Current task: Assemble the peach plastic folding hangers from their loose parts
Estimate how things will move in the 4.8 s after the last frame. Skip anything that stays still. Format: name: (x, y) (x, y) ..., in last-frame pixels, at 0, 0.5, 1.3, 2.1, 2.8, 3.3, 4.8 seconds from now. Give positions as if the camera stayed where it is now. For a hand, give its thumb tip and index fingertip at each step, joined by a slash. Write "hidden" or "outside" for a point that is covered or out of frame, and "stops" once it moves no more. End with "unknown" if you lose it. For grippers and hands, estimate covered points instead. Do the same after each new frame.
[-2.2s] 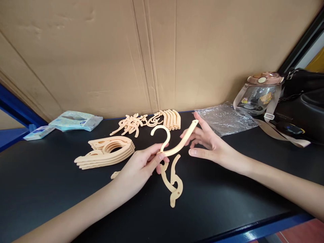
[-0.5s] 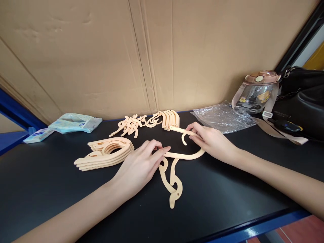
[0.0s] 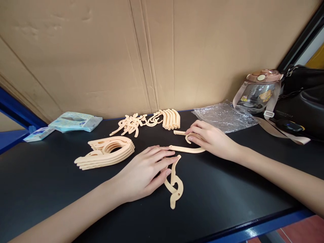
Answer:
peach hanger body with hook: (197, 146) (195, 148) (195, 149) (196, 151) (195, 155) stops
peach hanger end piece: (175, 180) (178, 184) (161, 166) (163, 157) (166, 163) hidden hidden
left hand: (169, 169)/(180, 160) (185, 204)/(185, 175) (163, 169)/(161, 170) (159, 153)/(163, 159) (172, 167)/(163, 173) stops
right hand: (189, 137)/(186, 138) (186, 158)/(183, 154) (187, 161)/(185, 157) (191, 164)/(188, 159) (186, 171)/(183, 165) stops

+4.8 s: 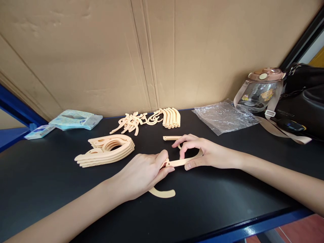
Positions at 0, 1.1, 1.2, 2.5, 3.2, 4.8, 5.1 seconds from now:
peach hanger body with hook: (194, 155) (194, 155) (194, 155) (193, 155) (192, 155) (195, 155) (171, 153)
peach hanger end piece: hidden hidden hidden hidden (129, 160) (167, 141) (168, 140)
left hand: (171, 166)/(160, 171) (171, 165)/(160, 170) (170, 165)/(160, 170) (170, 169)/(173, 159) (168, 169)/(165, 171) (169, 163)/(166, 167) (172, 167)/(164, 166)

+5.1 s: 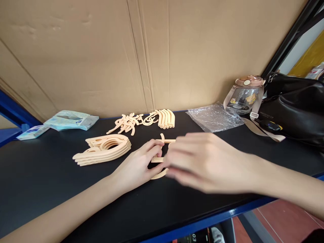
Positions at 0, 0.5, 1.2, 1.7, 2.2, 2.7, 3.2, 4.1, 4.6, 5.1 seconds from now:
peach hanger body with hook: (165, 150) (184, 152) (183, 153) (178, 157) (159, 158) (164, 148) (165, 148) (159, 150) (158, 151) (155, 151)
peach hanger end piece: (162, 138) (162, 140) hidden hidden (163, 138) (168, 137) (165, 136) (160, 134) (159, 134) (157, 133)
peach hanger end piece: (157, 176) (157, 176) (157, 176) (157, 176) (157, 176) (157, 176) (157, 176) (157, 176) (186, 175) (199, 164)
left hand: (165, 162)/(159, 162) (165, 163)/(156, 162) (162, 167)/(173, 169) (157, 155)/(166, 159) (153, 145)/(159, 149) (160, 152)/(167, 151) (161, 149)/(168, 147) (159, 149)/(162, 146) (155, 148)/(161, 146) (151, 150)/(159, 146)
right hand: (171, 171)/(171, 170) (179, 142)/(177, 140) (177, 142)/(175, 143) (174, 149)/(171, 147) (173, 164)/(163, 161) (173, 151)/(167, 152) (173, 157)/(166, 155) (170, 173)/(163, 167) (181, 154)/(183, 162) (189, 162)/(197, 153)

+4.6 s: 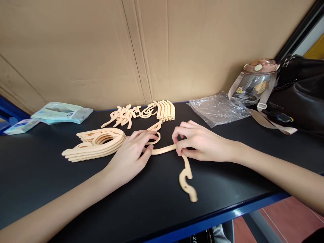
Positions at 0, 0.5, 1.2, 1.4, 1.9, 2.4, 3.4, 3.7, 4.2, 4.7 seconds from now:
peach hanger body with hook: (155, 146) (152, 146) (151, 153) (138, 143) (127, 145) (127, 145) (126, 147) (125, 148) (127, 149) (129, 147)
peach hanger end piece: (156, 127) (154, 126) (152, 125) (151, 125) (149, 133) (143, 129) (142, 127) (143, 128) (147, 130) (147, 128)
peach hanger end piece: (186, 173) (200, 160) (183, 141) (181, 138) (181, 134) (180, 141) (174, 142) (169, 146) (173, 144) (176, 141)
left hand: (152, 143)/(159, 140) (147, 145)/(157, 140) (157, 154)/(162, 140) (168, 172)/(174, 158) (156, 160)/(172, 155) (160, 157)/(170, 153) (162, 157)/(169, 148) (162, 159)/(169, 155) (165, 162)/(171, 154) (163, 159)/(170, 151)
right hand: (181, 150)/(182, 158) (190, 158)/(199, 148) (196, 143)/(196, 151) (189, 156)/(186, 146) (193, 143)/(178, 143) (184, 148)/(187, 155) (182, 152)/(175, 155) (182, 157)/(171, 158) (181, 153)/(172, 153) (181, 150)/(174, 155)

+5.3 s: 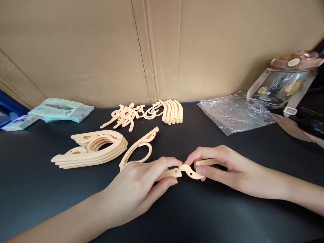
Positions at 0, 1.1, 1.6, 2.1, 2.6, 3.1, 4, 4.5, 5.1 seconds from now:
peach hanger body with hook: (126, 162) (126, 163) (126, 162) (148, 175) (151, 182) (154, 180) (201, 192) (201, 186) (199, 179)
peach hanger end piece: (150, 136) (143, 132) (146, 135) (142, 133) (138, 136) (139, 138) (191, 146) (179, 146) (173, 164)
peach hanger end piece: (197, 172) (192, 176) (196, 191) (204, 172) (193, 159) (184, 167) (158, 213) (161, 205) (165, 182)
left hand: (170, 177)/(180, 167) (176, 186)/(184, 170) (174, 187)/(180, 179) (161, 165)/(172, 162) (168, 175)/(173, 162) (172, 175)/(173, 150) (170, 237)/(190, 180) (173, 235)/(190, 175) (176, 205)/(182, 152)
right hand: (194, 167)/(185, 170) (198, 184)/(175, 175) (194, 209)/(181, 179) (201, 179)/(197, 171) (208, 162)/(183, 168) (204, 183)/(185, 172) (203, 151)/(193, 148) (200, 176)/(188, 157) (206, 204)/(180, 159)

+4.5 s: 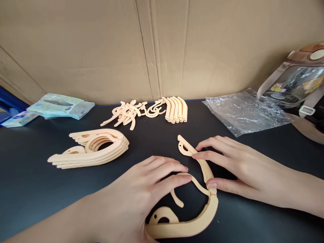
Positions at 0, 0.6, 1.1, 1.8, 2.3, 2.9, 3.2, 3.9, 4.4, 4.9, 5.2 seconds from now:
peach hanger body with hook: (210, 194) (207, 186) (187, 170) (104, 133) (105, 137) stops
peach hanger end piece: (185, 148) (178, 168) (154, 160) (74, 132) (74, 135) (76, 135) (77, 135) (77, 135) hidden hidden hidden
peach hanger end piece: (165, 215) (170, 189) (151, 180) (66, 146) (67, 149) (70, 150) (67, 150) (67, 150) (67, 150) (67, 150) hidden
left hand: outside/(198, 182) (181, 214)/(189, 155) (164, 191)/(172, 154) (72, 153)/(83, 121) (80, 153)/(87, 125) (83, 159)/(91, 124) (79, 159)/(85, 114) (136, 104)/(121, 106) (136, 111)/(130, 109) (138, 112)/(122, 111) (128, 120)/(124, 116)
right hand: (208, 183)/(194, 161) (217, 217)/(186, 164) (213, 151)/(202, 140) (208, 162)/(195, 153) (209, 161)/(195, 154) (209, 162)/(195, 154) (209, 161)/(195, 154) (214, 164)/(198, 154) (216, 165)/(200, 154) stops

